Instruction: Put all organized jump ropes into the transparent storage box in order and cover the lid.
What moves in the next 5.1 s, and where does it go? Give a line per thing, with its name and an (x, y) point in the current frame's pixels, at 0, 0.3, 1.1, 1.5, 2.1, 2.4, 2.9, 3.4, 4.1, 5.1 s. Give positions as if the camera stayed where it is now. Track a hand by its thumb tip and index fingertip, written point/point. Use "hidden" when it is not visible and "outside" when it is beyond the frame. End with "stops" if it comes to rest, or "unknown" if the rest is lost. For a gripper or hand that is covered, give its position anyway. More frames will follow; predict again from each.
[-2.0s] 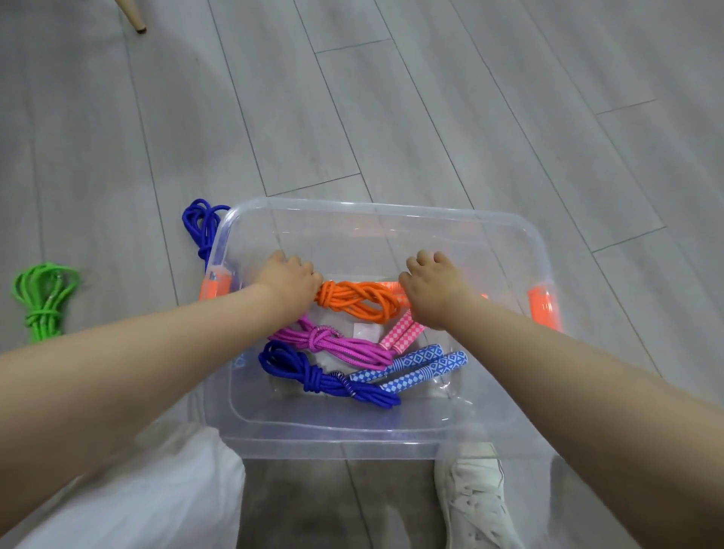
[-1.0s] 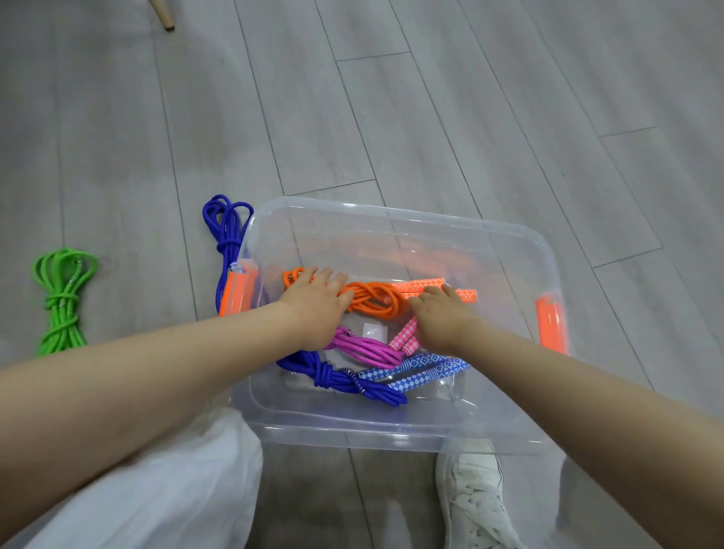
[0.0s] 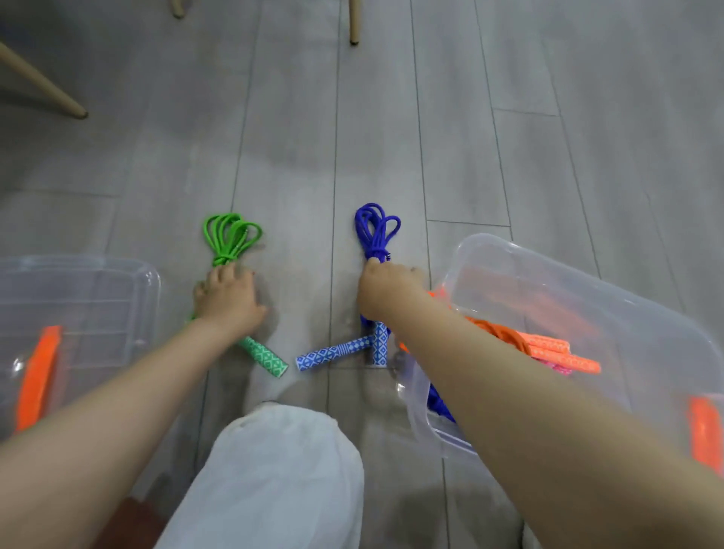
blue jump rope: (374, 283) (370, 279) (349, 289) (338, 308) (451, 282) (490, 286) (541, 313) (548, 325) (513, 340) (515, 336)
green jump rope: (231, 283) (222, 284) (234, 294) (251, 262) stops
left hand: (263, 306)/(248, 274) (241, 313)/(209, 269) (253, 318)/(263, 276) (299, 291)/(319, 243) (406, 253)/(412, 234) (454, 265)/(448, 247) (526, 302)/(520, 280) (542, 311)/(541, 302) (483, 335)/(503, 307) (307, 258)/(305, 233)
right hand: (376, 289)/(377, 273) (343, 314)/(347, 298) (338, 307)/(341, 301) (335, 309)/(326, 303) (460, 280)/(449, 294) (540, 309)/(499, 311) (557, 371)/(556, 365) (573, 370)/(570, 373) (564, 379)/(573, 350) (393, 264)/(379, 241)

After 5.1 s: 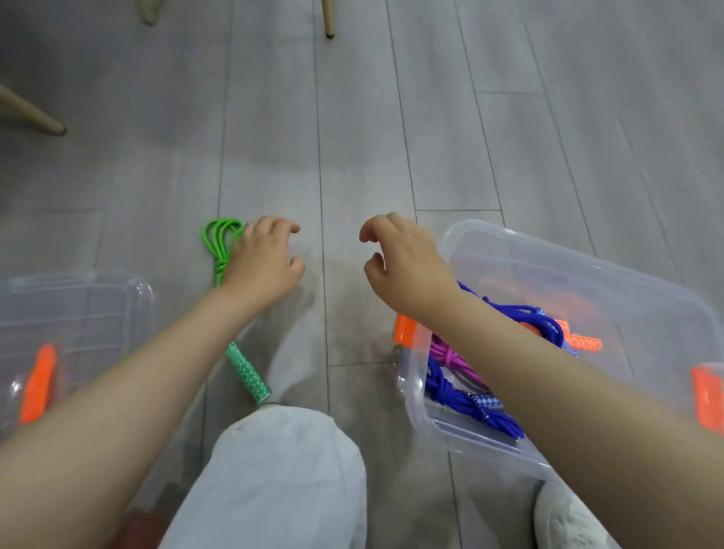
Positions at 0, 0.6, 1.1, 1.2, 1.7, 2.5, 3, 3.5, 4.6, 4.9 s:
green jump rope: (226, 289) (222, 301) (255, 316) (260, 316) (269, 295) (465, 273) (546, 370) (525, 389) (543, 408) (543, 408)
left hand: (295, 257)/(291, 232) (233, 323)/(202, 306) (241, 325)/(247, 307) (244, 326)/(254, 307) (269, 321)/(275, 297) (397, 297)/(398, 246) (513, 382)/(511, 335) (457, 378)/(468, 350) (334, 267)/(333, 229) (233, 316)/(211, 277)
right hand: (380, 256)/(365, 234) (292, 338)/(301, 309) (293, 327)/(263, 293) (295, 324)/(271, 294) (310, 266)/(297, 259) (516, 293)/(512, 270) (578, 393)/(575, 373) (565, 406)/(554, 383) (415, 264)/(391, 234) (336, 278)/(314, 248)

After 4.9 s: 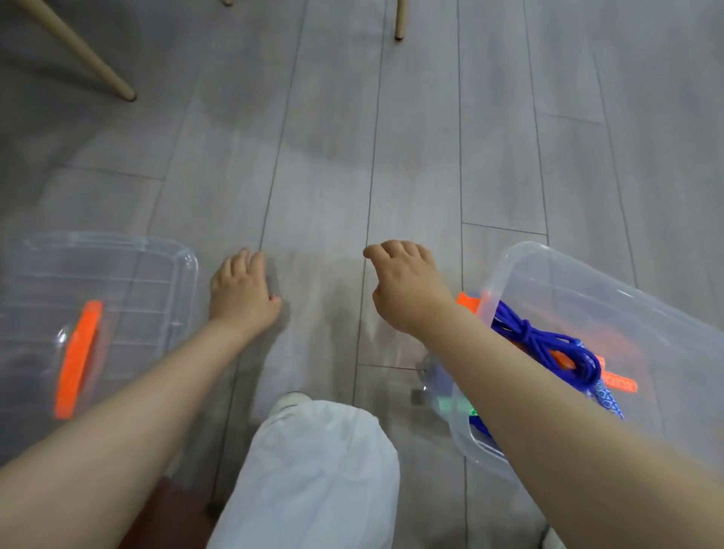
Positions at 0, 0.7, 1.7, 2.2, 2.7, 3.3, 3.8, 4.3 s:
clear lid with orange handle: (78, 358) (167, 299) (277, 279) (285, 221) (611, 244) outside outside outside
left hand: (274, 302)/(257, 260) (264, 335)/(290, 299) (193, 301)/(165, 270) (180, 266)/(160, 240) (324, 238)/(313, 219) (498, 338)/(490, 329) (475, 360)/(466, 342) (495, 321)/(446, 283)
right hand: (387, 281)/(368, 247) (362, 318)/(371, 296) (385, 337)/(401, 321) (415, 267)/(443, 234) (648, 308)/(687, 279) outside outside outside

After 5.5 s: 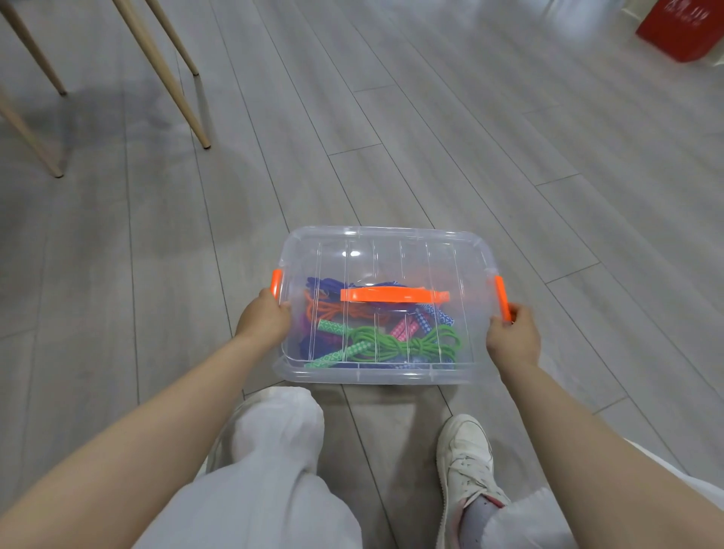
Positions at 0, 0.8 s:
clear lid with orange handle: (389, 298) (387, 241)
clear storage box with orange latches: (387, 315) (386, 267)
left hand: (283, 299)/(275, 299) (296, 233)/(285, 211)
right hand: (498, 319)/(505, 309) (483, 276)/(496, 267)

